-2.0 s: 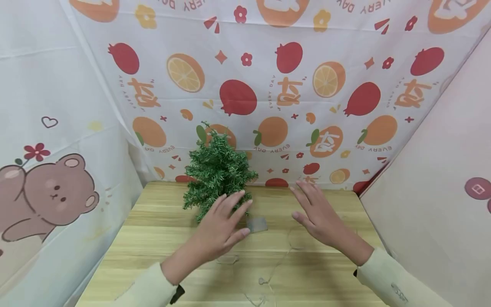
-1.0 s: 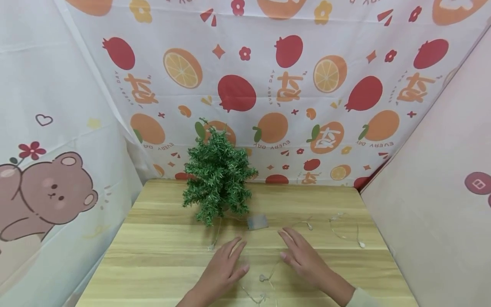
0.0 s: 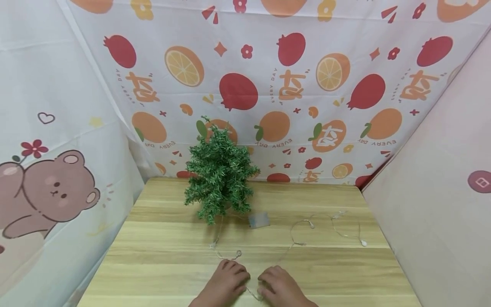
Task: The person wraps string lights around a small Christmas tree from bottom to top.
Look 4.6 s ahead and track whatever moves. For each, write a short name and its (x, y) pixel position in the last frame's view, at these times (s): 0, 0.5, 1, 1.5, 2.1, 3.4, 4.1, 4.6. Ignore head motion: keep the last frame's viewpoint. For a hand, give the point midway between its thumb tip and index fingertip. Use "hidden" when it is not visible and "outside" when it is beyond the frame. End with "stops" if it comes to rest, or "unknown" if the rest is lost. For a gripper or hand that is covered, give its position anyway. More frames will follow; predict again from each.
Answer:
wire string lights with small ornaments: (258, 295) (252, 291) (255, 278) (258, 275) (259, 268) (261, 255) (262, 247) (262, 244)
left hand: (236, 284) (236, 287) (241, 283) (242, 279) (234, 275) (206, 246) (201, 242) (191, 236)
right hand: (244, 287) (239, 295) (238, 287) (247, 278) (255, 271) (269, 264) (273, 243) (275, 255)

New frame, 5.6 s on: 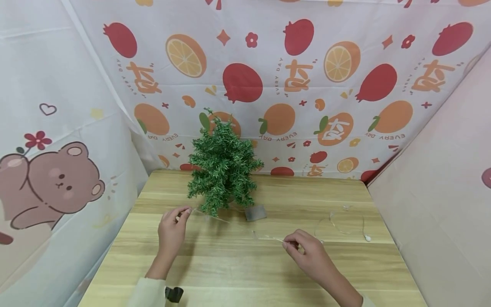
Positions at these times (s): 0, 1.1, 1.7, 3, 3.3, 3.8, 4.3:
wire string lights with small ornaments: (261, 236) (276, 211) (286, 207) (288, 207) (292, 209) (289, 210) (292, 201)
left hand: (176, 210) (193, 195) (201, 200) (201, 195) (201, 196) (223, 197) (275, 198)
right hand: (270, 248) (300, 222) (311, 213) (310, 210) (310, 208) (301, 206) (291, 206)

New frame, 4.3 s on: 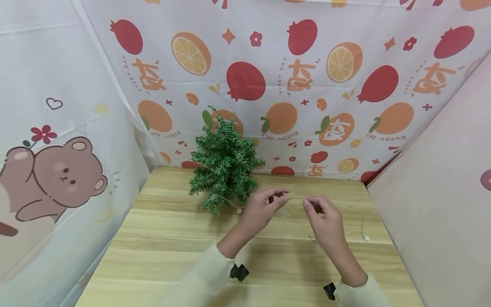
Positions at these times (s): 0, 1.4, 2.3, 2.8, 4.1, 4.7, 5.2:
wire string lights with small ornaments: (293, 199) (295, 195) (294, 190) (292, 184) (289, 174) stops
left hand: (276, 196) (282, 190) (280, 179) (279, 170) (269, 150) stops
right hand: (292, 203) (283, 208) (284, 215) (283, 219) (293, 237) (303, 235) (305, 236)

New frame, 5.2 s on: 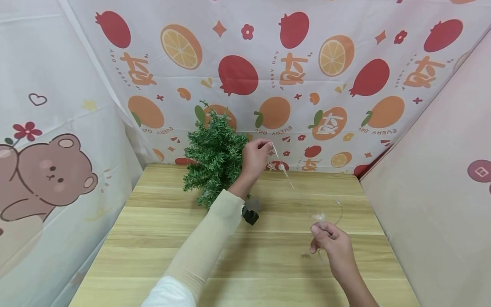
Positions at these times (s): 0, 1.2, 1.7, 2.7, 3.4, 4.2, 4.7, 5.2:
wire string lights with small ornaments: (285, 171) (285, 176) (296, 183) (309, 167) (294, 142) (281, 125) (272, 115) (264, 103)
left hand: (261, 142) (264, 169) (264, 173) (302, 159) (282, 125) (266, 101) (256, 84) (247, 68)
right hand: (299, 230) (306, 175) (310, 162) (300, 163) (289, 174) (276, 184) (269, 192) (268, 193)

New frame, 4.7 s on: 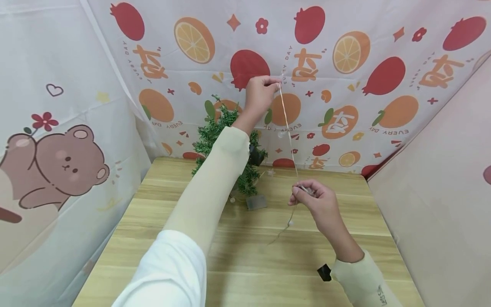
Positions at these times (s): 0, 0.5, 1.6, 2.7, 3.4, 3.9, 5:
wire string lights with small ornaments: (285, 113) (277, 101) (233, 94) (194, 122) (199, 139) (195, 149) (194, 158)
left hand: (269, 81) (260, 65) (217, 63) (189, 89) (193, 109) (188, 123) (185, 129)
right hand: (280, 191) (280, 192) (224, 149) (173, 171) (176, 186) (171, 204) (175, 216)

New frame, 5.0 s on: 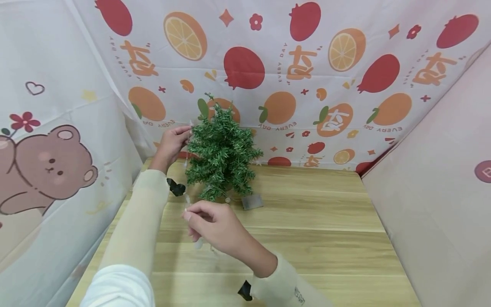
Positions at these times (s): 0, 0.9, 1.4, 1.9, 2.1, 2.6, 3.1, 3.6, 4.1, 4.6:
wire string lights with small ornaments: (188, 158) (192, 163) (195, 171) (218, 189) (227, 195) (239, 196) (244, 198) (245, 193) (245, 187) (258, 179)
left hand: (178, 128) (170, 140) (169, 155) (202, 186) (215, 192) (226, 198) (229, 200) (230, 194) (229, 188) (242, 180)
right hand: (168, 218) (197, 208) (202, 207) (211, 207) (216, 208) (230, 215) (252, 235) (274, 246) (317, 239) (334, 222)

